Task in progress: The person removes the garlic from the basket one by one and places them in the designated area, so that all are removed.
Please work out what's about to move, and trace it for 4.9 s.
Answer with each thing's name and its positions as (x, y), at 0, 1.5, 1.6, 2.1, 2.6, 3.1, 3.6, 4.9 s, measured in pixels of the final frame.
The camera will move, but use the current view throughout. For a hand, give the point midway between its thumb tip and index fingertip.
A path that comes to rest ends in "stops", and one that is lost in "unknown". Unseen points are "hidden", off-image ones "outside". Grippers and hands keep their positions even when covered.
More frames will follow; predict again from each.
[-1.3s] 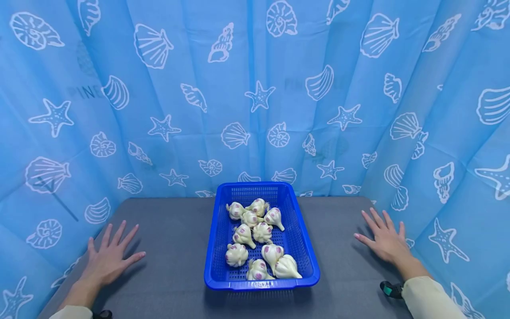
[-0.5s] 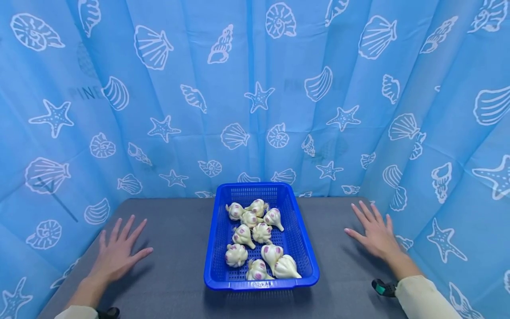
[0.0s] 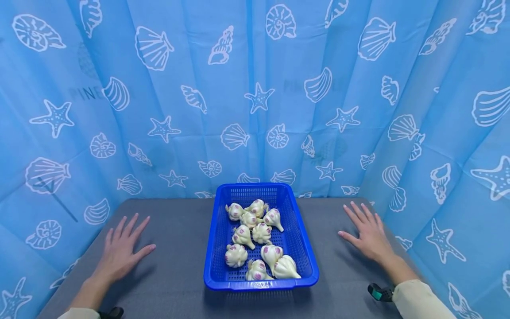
left hand: (156, 231) (178, 223) (179, 222) (188, 220) (204, 225) (216, 229) (218, 228) (222, 232)
right hand: (347, 219) (329, 214) (328, 213) (323, 206) (314, 201) (305, 197) (292, 193) (271, 195)

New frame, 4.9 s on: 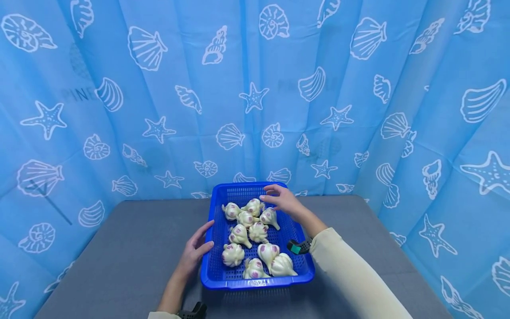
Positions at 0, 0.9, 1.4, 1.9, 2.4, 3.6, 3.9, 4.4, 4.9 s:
right hand: (267, 194) (258, 205) (254, 214) (252, 225) (254, 235) (257, 230) (258, 228) (259, 225) (263, 220)

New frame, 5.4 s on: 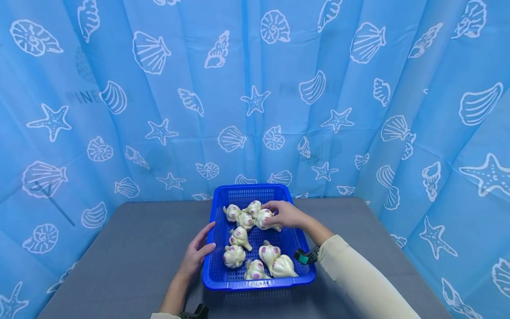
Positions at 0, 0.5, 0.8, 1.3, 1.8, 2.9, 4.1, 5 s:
white garlic bulb with purple marks: (265, 219) (269, 212) (271, 209) (274, 204) (278, 198) (292, 191) (303, 200) (308, 210)
right hand: (267, 216) (272, 210) (274, 207) (278, 201) (284, 195) (300, 188) (310, 197) (314, 210)

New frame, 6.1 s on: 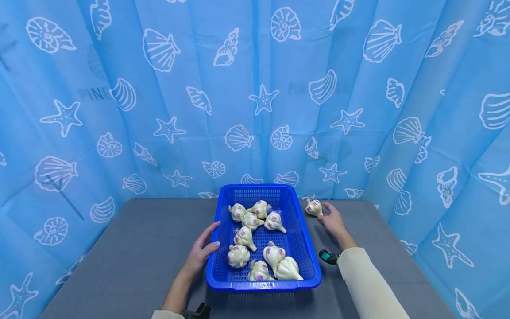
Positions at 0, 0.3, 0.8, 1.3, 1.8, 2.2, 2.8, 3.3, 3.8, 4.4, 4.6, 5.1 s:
right hand: (326, 211) (331, 210) (334, 201) (331, 189) (324, 180) (312, 176) (296, 177) (285, 182) (279, 189) (274, 199) (273, 201) (269, 209)

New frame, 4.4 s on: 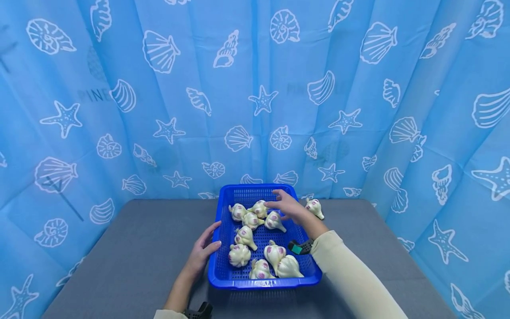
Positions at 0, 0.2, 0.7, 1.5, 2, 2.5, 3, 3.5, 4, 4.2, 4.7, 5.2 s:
white garlic bulb with purple marks: (274, 221) (274, 221) (274, 221) (274, 221) (273, 223) (273, 222) (274, 217) (274, 214) (278, 209) (281, 207) (294, 200) (307, 197)
right hand: (274, 198) (273, 200) (269, 209) (269, 219) (271, 222) (274, 222) (273, 214) (274, 212) (280, 206) (284, 203) (299, 196) (312, 194)

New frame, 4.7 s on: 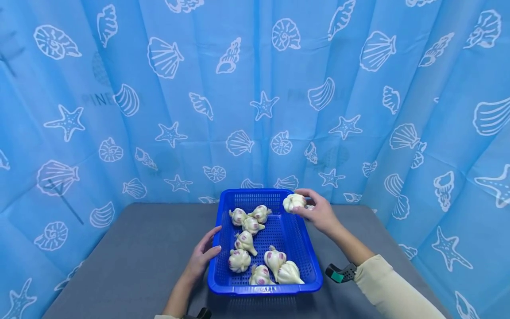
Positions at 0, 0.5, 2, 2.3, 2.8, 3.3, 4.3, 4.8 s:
white garlic bulb with purple marks: (294, 204) (307, 201) (332, 208) (334, 210) (332, 212) stops
right hand: (299, 201) (313, 199) (338, 204) (340, 206) (338, 209) (337, 212) (335, 196) (324, 185)

